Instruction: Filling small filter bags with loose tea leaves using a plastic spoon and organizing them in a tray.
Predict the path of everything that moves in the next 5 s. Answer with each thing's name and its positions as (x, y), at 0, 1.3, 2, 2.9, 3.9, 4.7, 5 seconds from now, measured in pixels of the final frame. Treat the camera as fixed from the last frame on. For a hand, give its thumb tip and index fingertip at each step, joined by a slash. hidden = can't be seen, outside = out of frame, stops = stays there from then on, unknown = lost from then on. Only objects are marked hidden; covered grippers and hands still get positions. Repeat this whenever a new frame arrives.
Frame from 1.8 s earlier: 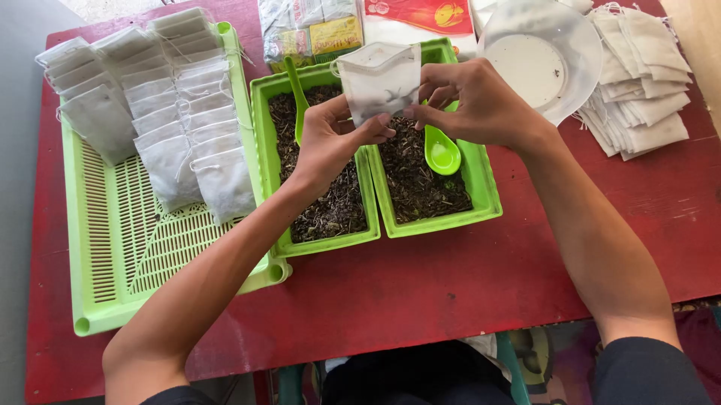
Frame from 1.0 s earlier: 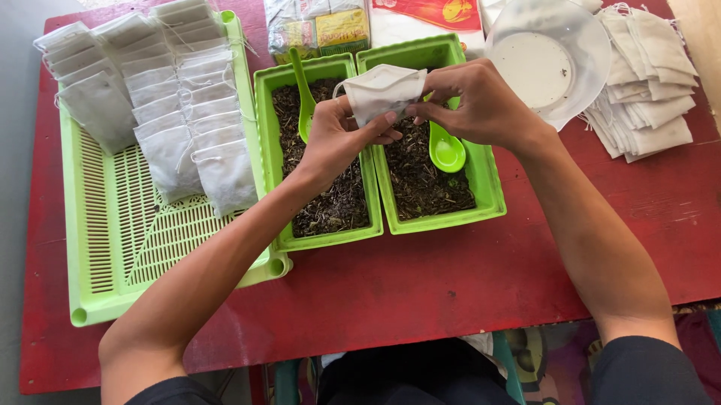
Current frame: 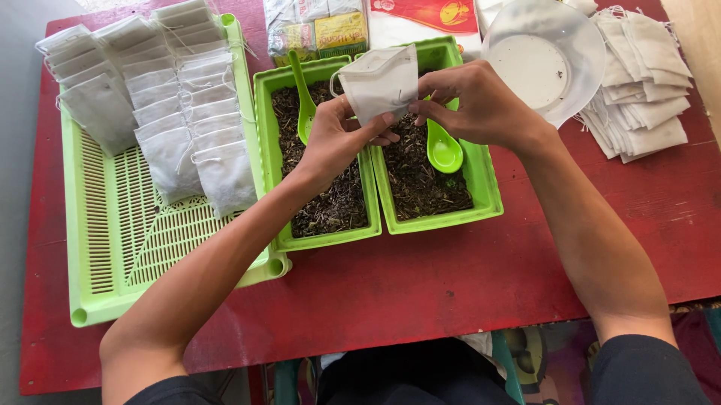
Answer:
white drawstring filter bag: (380, 85) (386, 70) (395, 79) (399, 97) (379, 82) (375, 81) (378, 89)
green plastic spoon: (440, 141) (440, 141) (440, 141) (440, 141) (440, 141) (449, 67) (439, 72)
left hand: (393, 118)/(391, 103) (396, 118)/(395, 121) (395, 119)/(396, 111) (397, 122)/(383, 94) (362, 90)/(362, 73) (360, 87)/(359, 73) (364, 91)/(361, 81)
right hand: (412, 107)/(409, 105) (413, 105)/(415, 98) (412, 113)/(409, 101) (393, 124)/(416, 121) (422, 118)/(439, 101) (448, 47)/(460, 46) (443, 54)/(448, 55)

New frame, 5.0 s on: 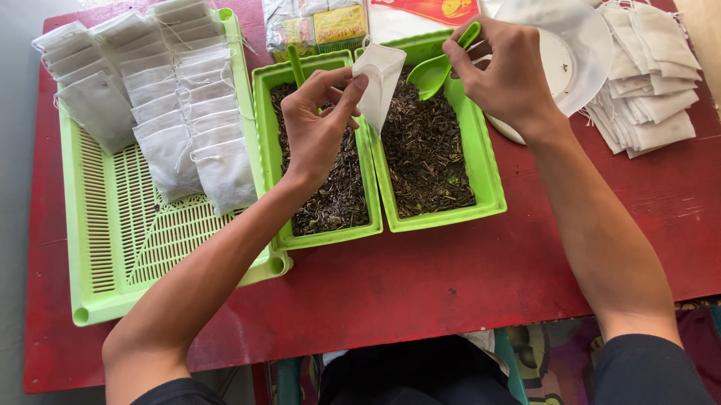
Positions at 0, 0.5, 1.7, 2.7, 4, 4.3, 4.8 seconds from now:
white drawstring filter bag: (379, 83) (379, 85) (397, 104) (384, 91) (392, 98) (400, 106) (400, 112)
green plastic spoon: (440, 65) (464, 42) (456, 38) (453, 91) (467, 55) (473, 38) (462, 48)
left hand: (363, 85)/(361, 75) (362, 87)/(366, 72) (381, 98)/(382, 85) (368, 88)/(367, 80) (376, 97)/(378, 87) (385, 103)/(385, 96) (389, 107)/(389, 98)
right hand: (445, 46)/(450, 47) (482, 9)/(486, 19) (467, 24)/(478, 17) (450, 80)/(460, 74) (486, 15)/(493, 17) outside/(521, 11) (477, 11)/(485, 14)

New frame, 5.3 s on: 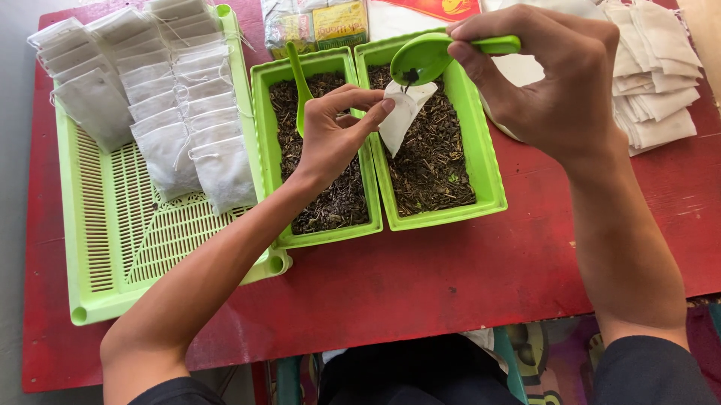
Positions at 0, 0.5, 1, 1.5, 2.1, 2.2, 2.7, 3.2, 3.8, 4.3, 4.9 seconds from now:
white drawstring filter bag: (401, 113) (401, 110) (397, 100) (383, 88) (383, 90) (383, 91) (377, 87) (368, 80) (368, 80) (360, 75) (360, 76)
green plastic spoon: (444, 52) (439, 55) (448, 48) (470, 115) (435, 108) (434, 97) (426, 74) (445, 128) (435, 73) (409, 54) (436, 86)
left hand: (391, 105)/(391, 97) (389, 103)/(389, 94) (382, 99)/(384, 89) (366, 84)/(367, 77) (365, 85)/(368, 78) (367, 85)/(368, 78) (359, 81)/(361, 74) (349, 74)/(351, 72) (351, 75)/(353, 72) (342, 72)/(344, 66) (342, 73)/(344, 69)
right hand: (451, 39)/(462, 40) (439, 59)/(449, 59) (448, 51)/(453, 52) (450, 110)/(472, 96) (412, 116)/(417, 83) (411, 110)/(415, 75) (424, 81)/(401, 48) (425, 121)/(456, 124) (427, 81)/(423, 67) (421, 90)/(401, 77) (445, 90)/(434, 73)

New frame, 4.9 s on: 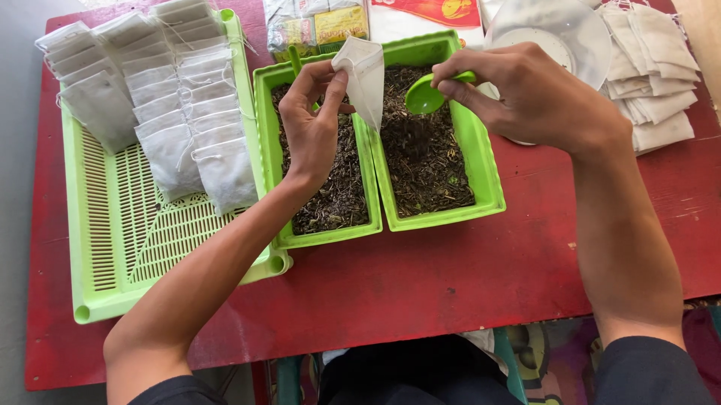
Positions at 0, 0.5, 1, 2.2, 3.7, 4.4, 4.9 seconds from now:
white drawstring filter bag: (362, 79) (350, 71) (351, 71) (359, 78) (371, 82) (400, 103) (401, 104)
green plastic spoon: (436, 89) (413, 101) (425, 58) (453, 65) (444, 96) (484, 36) (473, 38)
left hand: (344, 75)/(346, 72) (330, 71)/(331, 67) (333, 71)/(333, 69) (341, 75)/(343, 73) (353, 83)/(355, 80) (388, 103)/(385, 99) (390, 105)/(389, 98)
right hand: (445, 92)/(433, 76) (413, 96)/(410, 90) (431, 59)/(428, 44) (467, 68)/(460, 50) (450, 76)/(451, 85) outside/(507, 15) (499, 3)/(497, 22)

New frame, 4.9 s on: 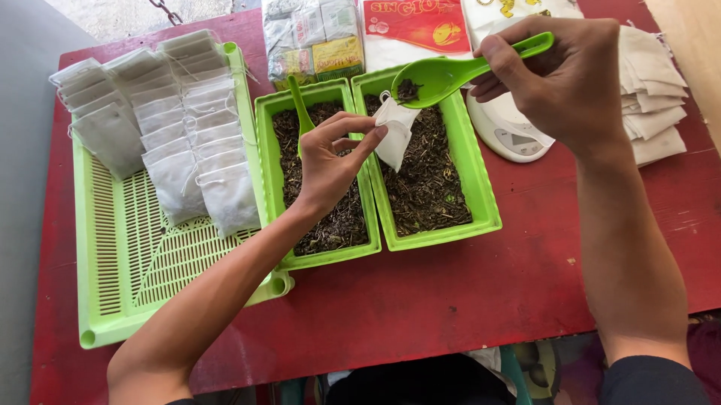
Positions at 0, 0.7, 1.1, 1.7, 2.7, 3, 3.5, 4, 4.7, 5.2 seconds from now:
white drawstring filter bag: (393, 130) (386, 119) (367, 107) (371, 113) (374, 116) (381, 116) (386, 126) (381, 116) stops
green plastic spoon: (457, 71) (444, 60) (454, 90) (435, 144) (429, 129) (452, 70) (445, 66) (446, 60) (436, 118) (453, 100)
left hand: (383, 132)/(382, 125) (371, 123)/(368, 113) (352, 111)/(351, 105) (354, 112)/(355, 106) (357, 114)/(359, 109) (368, 119)/(366, 114) (375, 125)/(370, 119) (365, 119)/(366, 110) (356, 112)/(359, 108) (359, 115)/(362, 111)
right hand: (479, 39)/(479, 56) (458, 58)/(464, 54) (461, 80)/(456, 78) (431, 142)/(431, 134) (438, 116)/(435, 114) (482, 53)/(475, 49) (463, 61)/(464, 52) (460, 61)/(465, 46) (438, 119)/(441, 105) (464, 95)/(465, 89)

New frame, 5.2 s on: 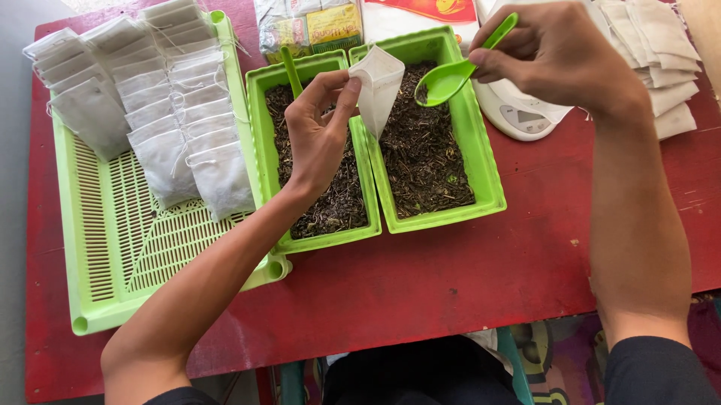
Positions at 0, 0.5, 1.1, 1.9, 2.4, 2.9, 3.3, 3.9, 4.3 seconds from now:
white drawstring filter bag: (377, 87) (388, 96) (364, 89) (385, 47) (384, 81) (387, 54) (383, 54) (409, 111) (400, 57)
green plastic spoon: (460, 70) (465, 35) (437, 114) (415, 160) stops
left hand: (358, 86)/(361, 82) (371, 93)/(375, 83) (337, 79)/(343, 78) (347, 86)/(370, 72) (392, 113)/(382, 103) (393, 107)/(381, 108) (394, 105)/(391, 102) (391, 120)/(378, 80) (388, 107)/(385, 85)
right hand: (471, 64)/(473, 57) (478, 39)/(485, 21) (449, 96)/(440, 70) (407, 83)/(416, 82) (392, 111)/(399, 101) (400, 104)/(396, 94) (407, 95)/(397, 87) (411, 116)/(405, 89) (404, 101)/(402, 95)

